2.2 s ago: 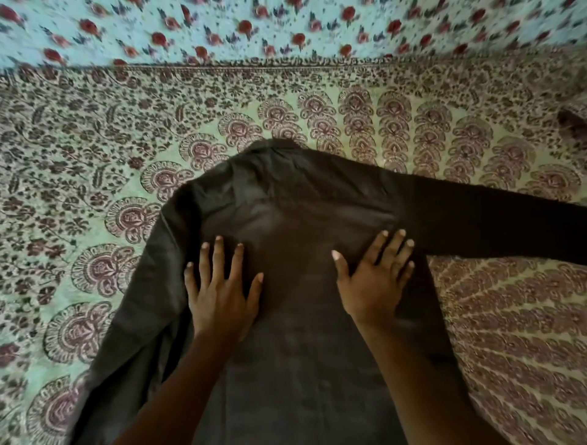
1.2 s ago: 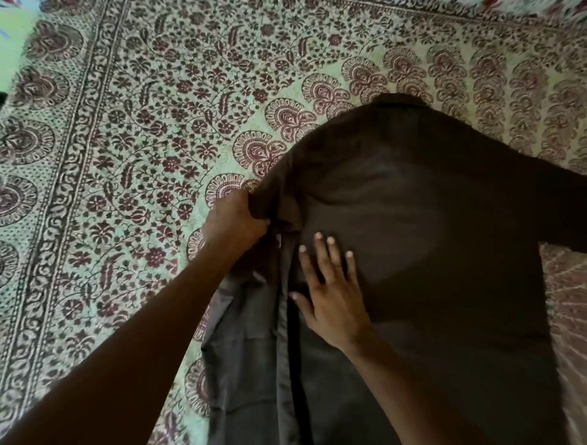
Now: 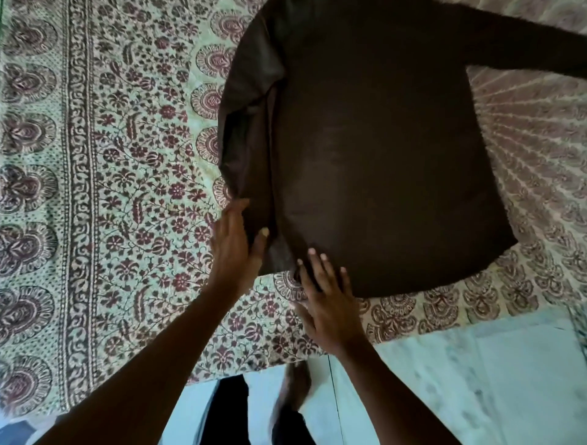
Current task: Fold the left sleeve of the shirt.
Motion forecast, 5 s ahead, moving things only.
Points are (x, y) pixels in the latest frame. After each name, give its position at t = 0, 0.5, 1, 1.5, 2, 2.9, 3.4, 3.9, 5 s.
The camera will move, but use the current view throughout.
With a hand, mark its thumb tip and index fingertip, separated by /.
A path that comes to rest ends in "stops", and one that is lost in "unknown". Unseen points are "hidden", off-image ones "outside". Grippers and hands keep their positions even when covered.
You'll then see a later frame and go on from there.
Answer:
dark brown long-sleeved shirt: (376, 138) (357, 127) (325, 111) (328, 90) (313, 68) (238, 41) (226, 49) (272, 48) (348, 79)
left hand: (264, 230)/(249, 203) (164, 186)/(163, 186) (159, 225)/(166, 226) (122, 125)/(128, 133) (41, 43)/(43, 64) outside (17, 57)/(1, 29) (87, 86)/(54, 48) (233, 2)/outside
right hand: (293, 300)/(305, 261) (275, 251)/(298, 229) (191, 138)/(200, 141) (206, 81)/(226, 104) (216, 64)/(214, 59) (129, 76)/(125, 75) (130, 84)/(134, 93) (132, 70)/(148, 46) (252, 57)/(263, 46)

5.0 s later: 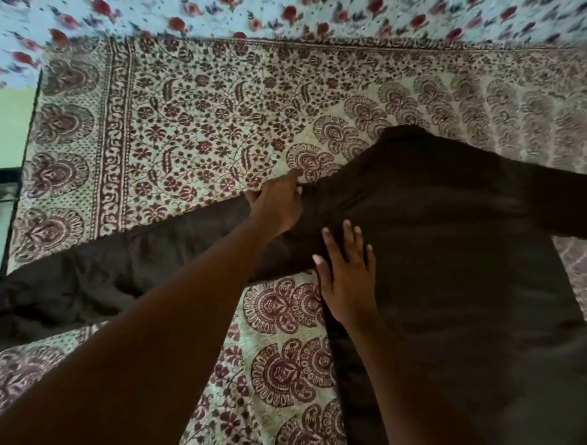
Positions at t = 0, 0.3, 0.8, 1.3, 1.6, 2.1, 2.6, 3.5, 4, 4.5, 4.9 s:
dark brown long-sleeved shirt: (449, 303) (448, 300) (441, 300) (447, 305) (451, 311) (453, 317) (449, 330) (450, 331) (459, 333) (459, 329) (454, 317)
left hand: (298, 191)/(301, 176) (311, 179)/(302, 185) (299, 186)/(301, 169) (310, 234)/(304, 201) (331, 261)/(332, 223) (348, 407)/(358, 357) outside outside outside outside/(334, 410) outside/(272, 413)
right hand: (321, 256)/(329, 231) (328, 258)/(339, 237) (330, 258)/(339, 237) (336, 317)/(356, 287) (374, 333)/(394, 307) outside/(374, 442) outside outside outside outside (348, 426)/(379, 387)

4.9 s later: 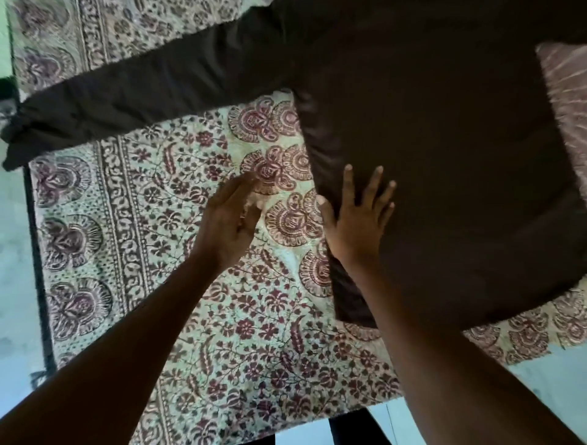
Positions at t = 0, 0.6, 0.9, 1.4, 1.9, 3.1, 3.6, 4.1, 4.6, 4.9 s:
dark brown long-sleeved shirt: (431, 133) (431, 133) (426, 130) (394, 106) (345, 94) (303, 96) (362, 93) (396, 96) (408, 126) (400, 138)
left hand: (256, 202)/(258, 181) (220, 129)/(212, 95) (195, 109)/(186, 102) (131, 98)/(107, 79) (39, 124)/(8, 114) outside (76, 133)/(73, 105) (172, 134)/(142, 98) (297, 96)/(285, 88) (383, 90)/(383, 79)
right hand: (325, 201)/(352, 173) (278, 145)/(299, 115) (271, 79)/(293, 50) (186, 73)/(206, 39) (110, 89)/(145, 58) (45, 110)/(50, 101) (116, 118)/(133, 108) (193, 60)/(195, 49) (412, 44)/(426, 5) outside

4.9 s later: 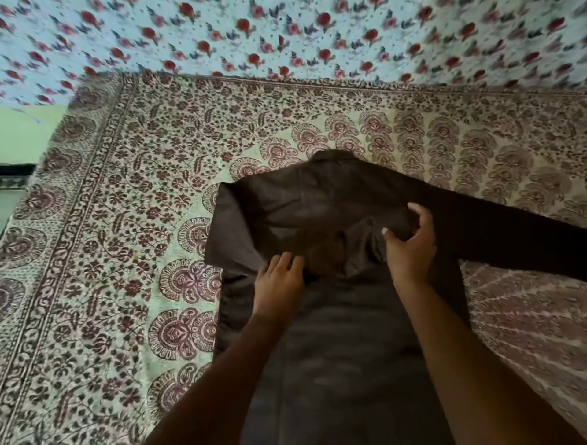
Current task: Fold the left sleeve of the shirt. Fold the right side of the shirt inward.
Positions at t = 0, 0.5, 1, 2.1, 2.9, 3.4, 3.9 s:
dark brown long-sleeved shirt: (339, 303) (344, 302) (382, 291) (382, 292) (379, 340) (376, 350) (376, 358)
left hand: (295, 282)/(296, 273) (259, 296)/(254, 267) (392, 252)/(392, 232) (443, 265)/(433, 235) outside/(268, 392) outside outside
right hand: (384, 228)/(405, 204) (363, 252)/(354, 228) (447, 245)/(445, 205) (467, 259)/(463, 245) (309, 367)/(317, 380) (285, 438)/(292, 420) outside

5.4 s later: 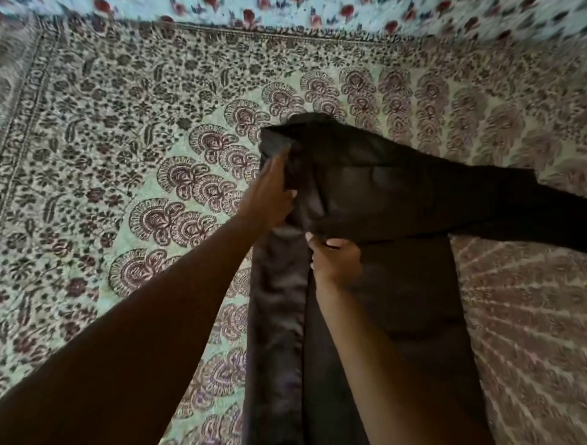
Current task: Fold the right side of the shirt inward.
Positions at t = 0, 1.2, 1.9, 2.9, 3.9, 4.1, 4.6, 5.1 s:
dark brown long-sleeved shirt: (362, 284) (351, 267) (355, 306) (353, 365) (363, 376) (362, 359) (356, 363) (360, 367)
left hand: (291, 197)/(286, 152) (268, 189)/(264, 186) (258, 385)/(263, 330) outside outside outside/(250, 442) outside outside
right hand: (310, 229)/(325, 241) (268, 255)/(288, 260) (272, 389)/(292, 382) outside outside (285, 437)/(292, 406) outside outside

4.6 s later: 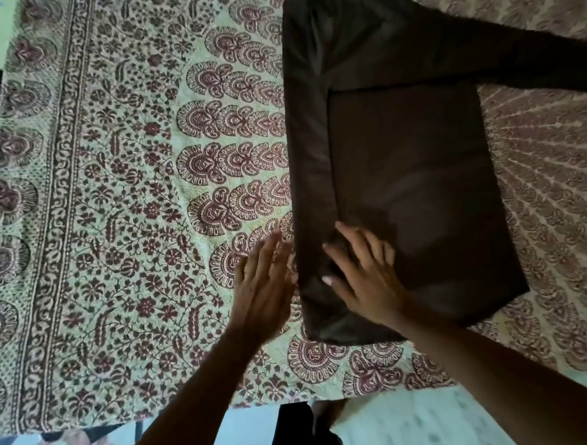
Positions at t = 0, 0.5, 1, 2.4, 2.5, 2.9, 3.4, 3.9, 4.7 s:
dark brown long-sleeved shirt: (394, 151) (399, 151) (402, 131) (384, 108) (394, 103) (397, 107) (391, 131) (395, 122) (405, 144)
left hand: (292, 273)/(287, 242) (310, 317)/(294, 266) (335, 157)/(328, 143) (391, 78)/(369, 52) (392, 58)/(371, 47) (387, 84)/(383, 88) (356, 123)/(353, 98) (343, 145)/(340, 143) (328, 239)/(313, 201)
right hand: (328, 275)/(330, 245) (329, 305)/(327, 267) (380, 159)/(385, 149) (461, 29)/(461, 27) (458, 34)/(459, 29) (386, 124)/(385, 124) (390, 115)/(409, 68) (385, 168)/(392, 155) (348, 294)/(357, 275)

